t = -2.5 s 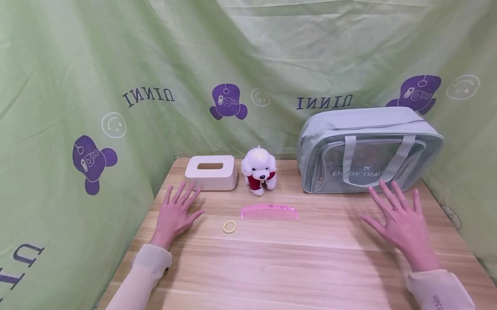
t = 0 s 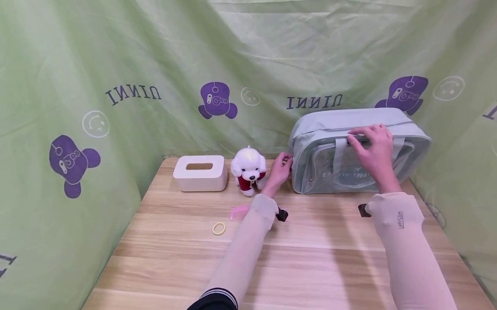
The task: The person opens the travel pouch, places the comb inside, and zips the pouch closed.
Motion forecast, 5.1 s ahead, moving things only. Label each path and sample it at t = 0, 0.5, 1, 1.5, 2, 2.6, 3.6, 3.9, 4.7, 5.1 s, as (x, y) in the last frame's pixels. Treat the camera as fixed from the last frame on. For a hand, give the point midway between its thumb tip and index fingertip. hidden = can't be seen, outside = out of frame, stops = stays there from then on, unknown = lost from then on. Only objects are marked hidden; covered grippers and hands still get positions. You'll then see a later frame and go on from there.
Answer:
pale green travel pouch: (357, 151) (357, 152) (360, 158) (364, 166) (364, 167) (361, 168) (357, 171) stops
left hand: (294, 158) (292, 159) (292, 162) (291, 165) (289, 159) (292, 151) (307, 143) (309, 141) (310, 140) (312, 146)
right hand: (352, 134) (352, 134) (355, 141) (357, 150) (355, 153) (350, 155) (343, 158) stops

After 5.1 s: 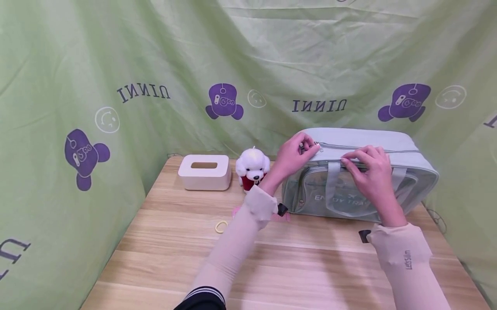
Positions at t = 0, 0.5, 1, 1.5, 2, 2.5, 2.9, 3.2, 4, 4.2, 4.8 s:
left hand: (317, 147) (311, 158) stops
right hand: (346, 159) (346, 159) (337, 149) (318, 146) (317, 149) (319, 151) (319, 150) (319, 150) (324, 146) (326, 146) (341, 144)

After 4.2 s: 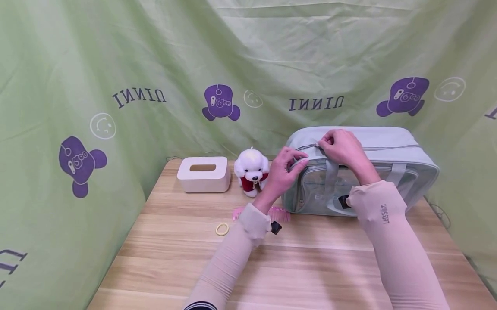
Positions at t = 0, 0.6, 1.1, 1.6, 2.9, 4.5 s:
right hand: (324, 144) (339, 141) (360, 139) (379, 136) (415, 138) (435, 147)

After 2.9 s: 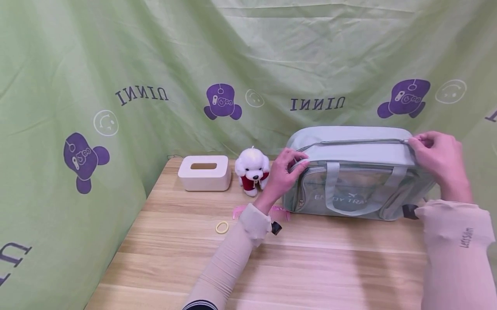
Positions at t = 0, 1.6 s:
right hand: (415, 140) (435, 149)

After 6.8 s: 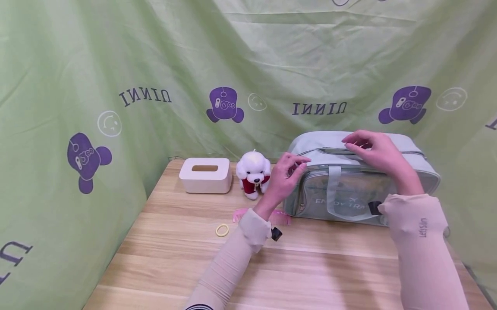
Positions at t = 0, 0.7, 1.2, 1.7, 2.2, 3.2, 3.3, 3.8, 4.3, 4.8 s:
pink plastic comb: (278, 217) (278, 217) (278, 217) (278, 217) (278, 217) (278, 217) (278, 217) (278, 217) (262, 215) (262, 215)
left hand: (309, 164) (309, 164) (309, 164) (308, 164) (291, 169) (252, 195) (251, 197) (250, 205) (251, 214) (249, 214)
right hand: (347, 144) (342, 156) (341, 156) (341, 159) (341, 157) (343, 152) unknown

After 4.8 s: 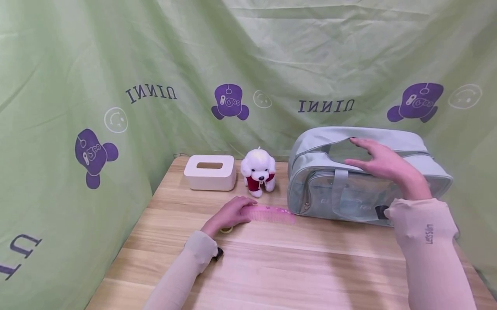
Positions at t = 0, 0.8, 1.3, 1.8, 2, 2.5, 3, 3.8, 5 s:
pink plastic comb: (266, 214) (265, 213) (261, 209) (256, 200) (256, 192) (264, 156) (299, 146) (320, 146) (335, 205)
left hand: (253, 213) (252, 213) (248, 206) (242, 197) (240, 191) (245, 158) (281, 145) (307, 143) (315, 148)

